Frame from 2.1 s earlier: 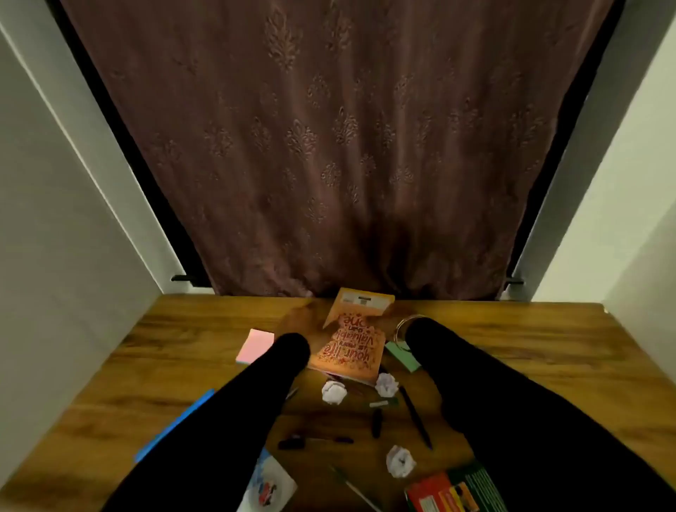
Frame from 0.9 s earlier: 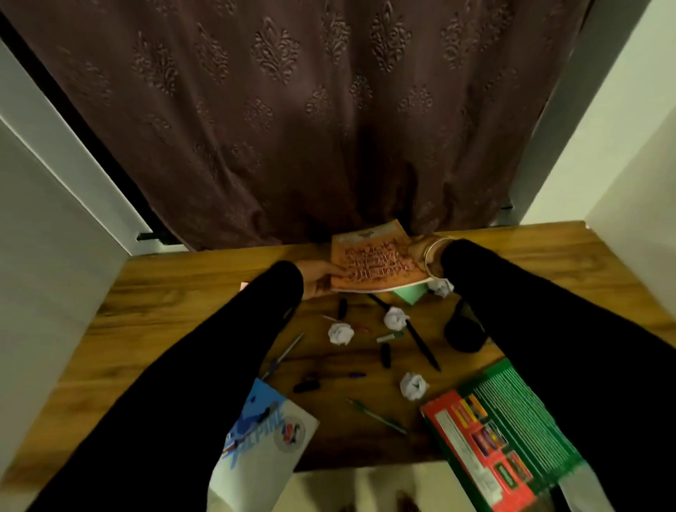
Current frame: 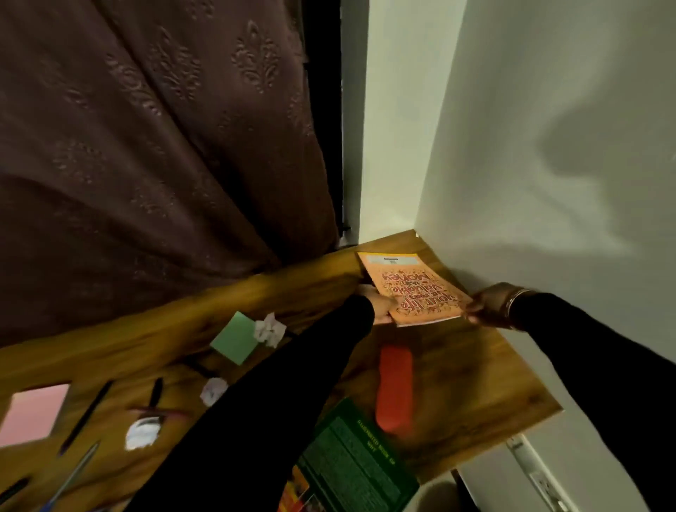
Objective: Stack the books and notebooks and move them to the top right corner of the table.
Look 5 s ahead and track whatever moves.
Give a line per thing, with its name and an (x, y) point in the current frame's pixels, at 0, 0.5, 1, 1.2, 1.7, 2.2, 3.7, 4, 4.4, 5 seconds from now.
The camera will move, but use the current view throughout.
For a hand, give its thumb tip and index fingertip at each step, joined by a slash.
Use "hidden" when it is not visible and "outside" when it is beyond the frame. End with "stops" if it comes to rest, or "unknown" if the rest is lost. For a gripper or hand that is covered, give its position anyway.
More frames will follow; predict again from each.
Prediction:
orange notebook: (414, 288) (422, 269) (412, 288) stops
green and red book: (349, 467) (349, 467) (349, 467) (349, 467) (335, 490) (344, 491) (412, 261) (410, 258) (392, 274) (392, 274)
left hand: (399, 306)/(397, 300) (399, 298)/(391, 283) (350, 364)/(343, 346) (336, 413)/(333, 399) outside/(310, 492) outside (410, 301)/(400, 286) (395, 285)/(382, 267) (196, 310)/(187, 310) outside
right hand: (468, 315)/(469, 314) (452, 289)/(463, 295) (391, 418)/(403, 415) (374, 448)/(385, 439) (358, 483)/(400, 461) (382, 461)/(389, 469) (432, 288)/(443, 285) (397, 280)/(414, 275) (217, 322)/(237, 320) outside

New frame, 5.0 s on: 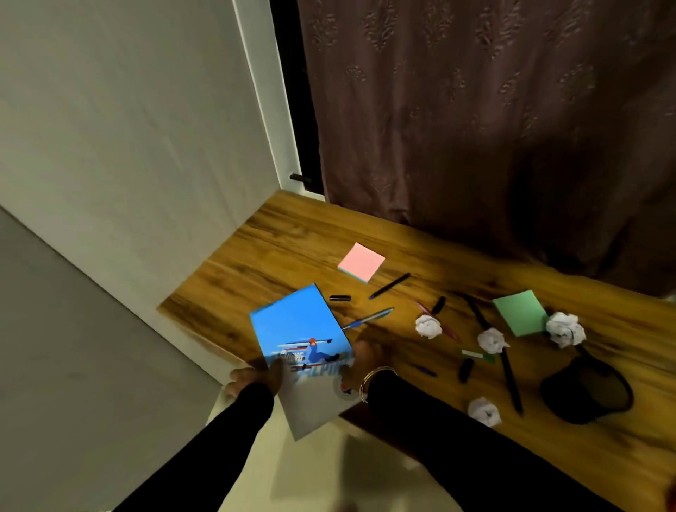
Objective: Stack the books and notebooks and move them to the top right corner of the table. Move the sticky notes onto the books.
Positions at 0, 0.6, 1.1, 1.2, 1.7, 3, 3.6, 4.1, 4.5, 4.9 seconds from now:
blue and white notebook: (306, 357) (309, 327) (555, 328) (629, 346) outside outside stops
green sticky note pad: (521, 314) (521, 314) (521, 314) (521, 314) (521, 314) (521, 314) (508, 312) (503, 287) outside outside
left hand: (282, 357)/(262, 373) (273, 324)/(272, 338) (545, 300)/(523, 302) (623, 317)/(598, 313) outside (547, 298)/(539, 294) (463, 295)/(457, 282) (443, 286)/(428, 277) (513, 296)/(513, 292) (593, 312)/(590, 313)
right hand: (336, 366)/(344, 350) (326, 357)/(344, 350) (622, 365)/(627, 341) outside outside (600, 336)/(599, 338) (505, 315)/(527, 281) (513, 280)/(524, 273) outside outside

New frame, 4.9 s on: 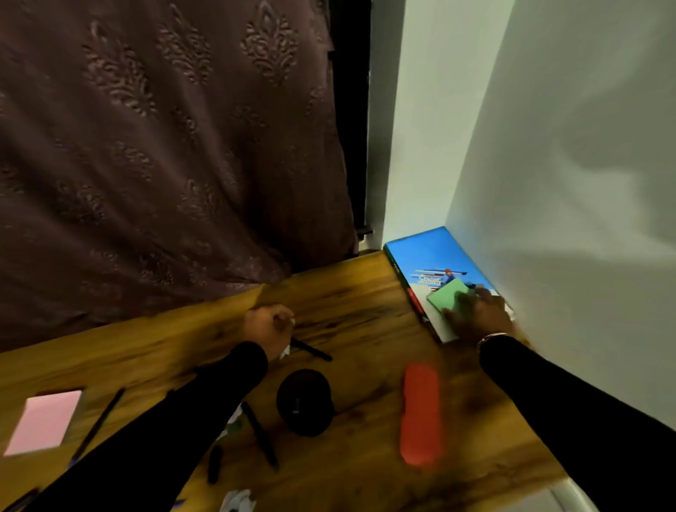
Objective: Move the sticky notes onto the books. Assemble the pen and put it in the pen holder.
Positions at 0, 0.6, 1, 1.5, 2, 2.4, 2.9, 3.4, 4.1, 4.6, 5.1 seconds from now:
green sticky note pad: (451, 298) (476, 290) (492, 303) stops
pink sticky note pad: (44, 422) (44, 422) (44, 422) (60, 401) (114, 353) (311, 300) (469, 292) (484, 290) stops
black pen: (260, 435) (260, 435) (260, 435) (260, 435) (260, 435) (260, 435) (260, 435) (260, 435) (260, 435) (260, 435) (246, 412)
left hand: (290, 321)/(291, 321) (321, 319)/(321, 316) (256, 325)/(247, 316) (76, 415)/(20, 428) (84, 349)/(94, 368) (293, 302)/(299, 306) (457, 300)/(449, 301) (481, 308)/(460, 299) (271, 298)/(264, 294) (109, 400)/(118, 403) (178, 454)/(165, 467)
right hand: (447, 313)/(464, 309) (458, 305)/(489, 303) (324, 316)/(331, 311) (170, 375)/(179, 365) (175, 367)/(191, 359) (309, 312)/(314, 303) (473, 307)/(491, 304) (480, 319)/(493, 312) (316, 320)/(322, 308) (228, 384)/(247, 373) (233, 415)/(246, 399)

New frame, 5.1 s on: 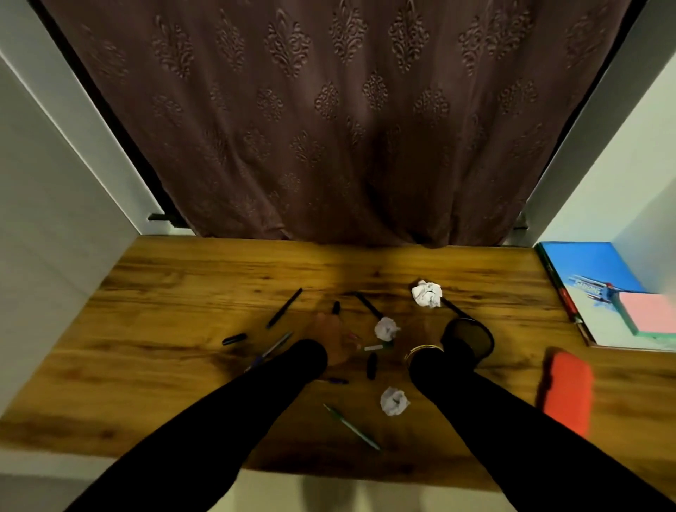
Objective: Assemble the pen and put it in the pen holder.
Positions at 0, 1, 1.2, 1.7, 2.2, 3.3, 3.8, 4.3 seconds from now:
black pen: (410, 334) (408, 284) (402, 283) (395, 291) (438, 289) (477, 332) stops
black pen cap: (372, 366) (351, 309) (349, 310) (359, 304) (419, 301) hidden hidden hidden
black pen: (455, 308) (455, 308) (455, 308) (455, 308) (455, 308) (455, 308) (459, 287) (463, 266)
left hand: (361, 344)/(344, 351) (361, 311)/(375, 307) (361, 308)/(374, 302) (367, 305)/(376, 301) (431, 310)/(426, 284) (381, 330)/(379, 326) (358, 316)/(362, 312) (339, 302)/(323, 290)
right hand: (395, 336)/(401, 329) (414, 285)/(435, 262) (408, 282)/(429, 261) (394, 293)/(406, 282) (438, 295)/(438, 287) (451, 305)/(483, 290) unknown

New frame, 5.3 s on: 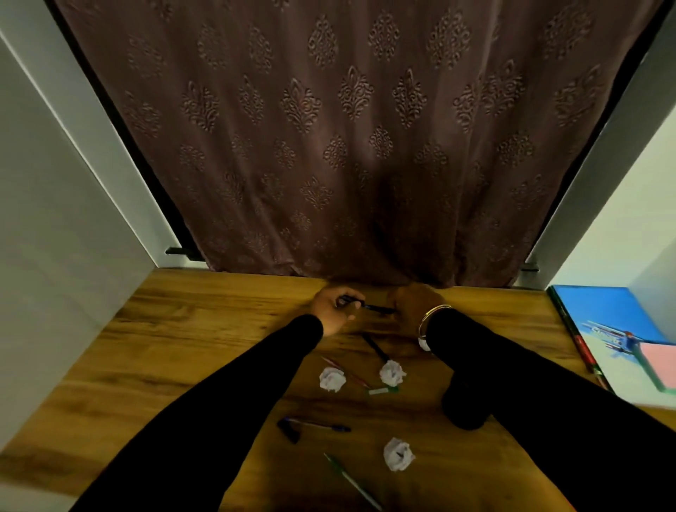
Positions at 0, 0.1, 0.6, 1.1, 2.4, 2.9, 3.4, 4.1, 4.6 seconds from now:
black pen: (379, 309) (374, 310) (369, 315) (467, 329) hidden hidden hidden hidden hidden
black pen cap: (349, 301) (347, 303) (350, 303) (478, 305) hidden hidden hidden hidden hidden
black pen: (375, 347) (375, 347) (375, 347) (375, 347) (375, 347) hidden hidden (370, 324) (355, 310)
black pen cap: (238, 377) (238, 377) (238, 377) (238, 377) (238, 377) hidden hidden (263, 337) (321, 311)
left hand: (353, 308)/(359, 306) (355, 308)/(361, 307) (362, 313)/(359, 303) (387, 333)/(378, 316) (320, 348)/(331, 349) (255, 355)/(262, 356) (251, 363)/(242, 350) (260, 342)/(265, 342) (322, 315)/(330, 306)
right hand: (392, 315)/(395, 310) (387, 314)/(389, 312) (366, 320)/(376, 325) (462, 324)/(479, 319) (393, 335)/(401, 327) (373, 337)/(377, 334) (375, 339)/(380, 328) (372, 324)/(375, 324) (361, 316)/(355, 307)

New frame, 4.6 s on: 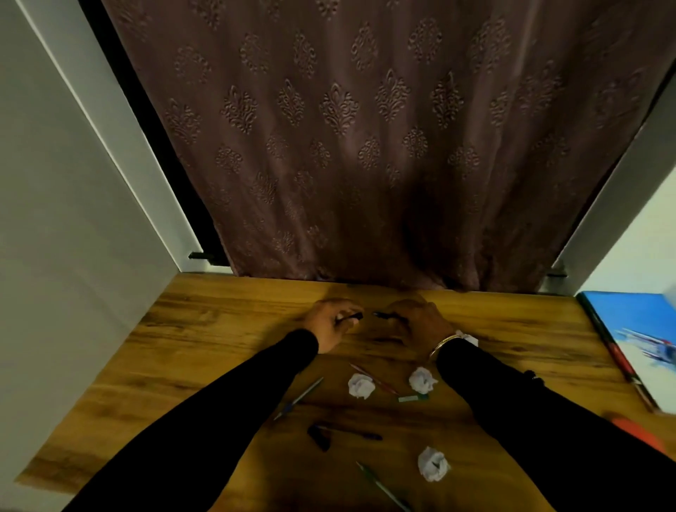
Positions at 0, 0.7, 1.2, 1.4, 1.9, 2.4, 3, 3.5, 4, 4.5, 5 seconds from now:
black pen: (387, 316) (395, 332) (450, 357) (528, 356) hidden hidden hidden hidden hidden hidden hidden
black pen cap: (354, 317) (370, 326) (447, 329) (550, 338) hidden hidden hidden hidden hidden hidden hidden
slim black pen: (319, 349) (319, 349) (319, 349) (319, 349) (319, 349) (319, 349) (354, 336) (412, 332) (412, 355) stops
black pen cap: (319, 437) (319, 437) (319, 437) (319, 437) (319, 437) (319, 437) (319, 437) (319, 437) (319, 438) (348, 361) (369, 346)
left hand: (355, 320)/(362, 312) (381, 333)/(380, 311) (435, 335)/(421, 294) (428, 350)/(414, 314) (399, 366)/(396, 345) (309, 346)/(298, 342) (334, 342)/(335, 345) (369, 336)/(367, 319) (311, 461)/(317, 437) (346, 366)/(349, 363) (368, 349)/(377, 341)
right hand: (394, 322)/(387, 312) (382, 336)/(386, 319) (435, 340)/(438, 314) (529, 351)/(539, 307) (516, 357)/(518, 353) (390, 391)/(397, 396) (400, 370)/(399, 365) (428, 345)/(440, 351) (434, 372)/(435, 365) (424, 371)/(429, 373) (432, 362)/(432, 361)

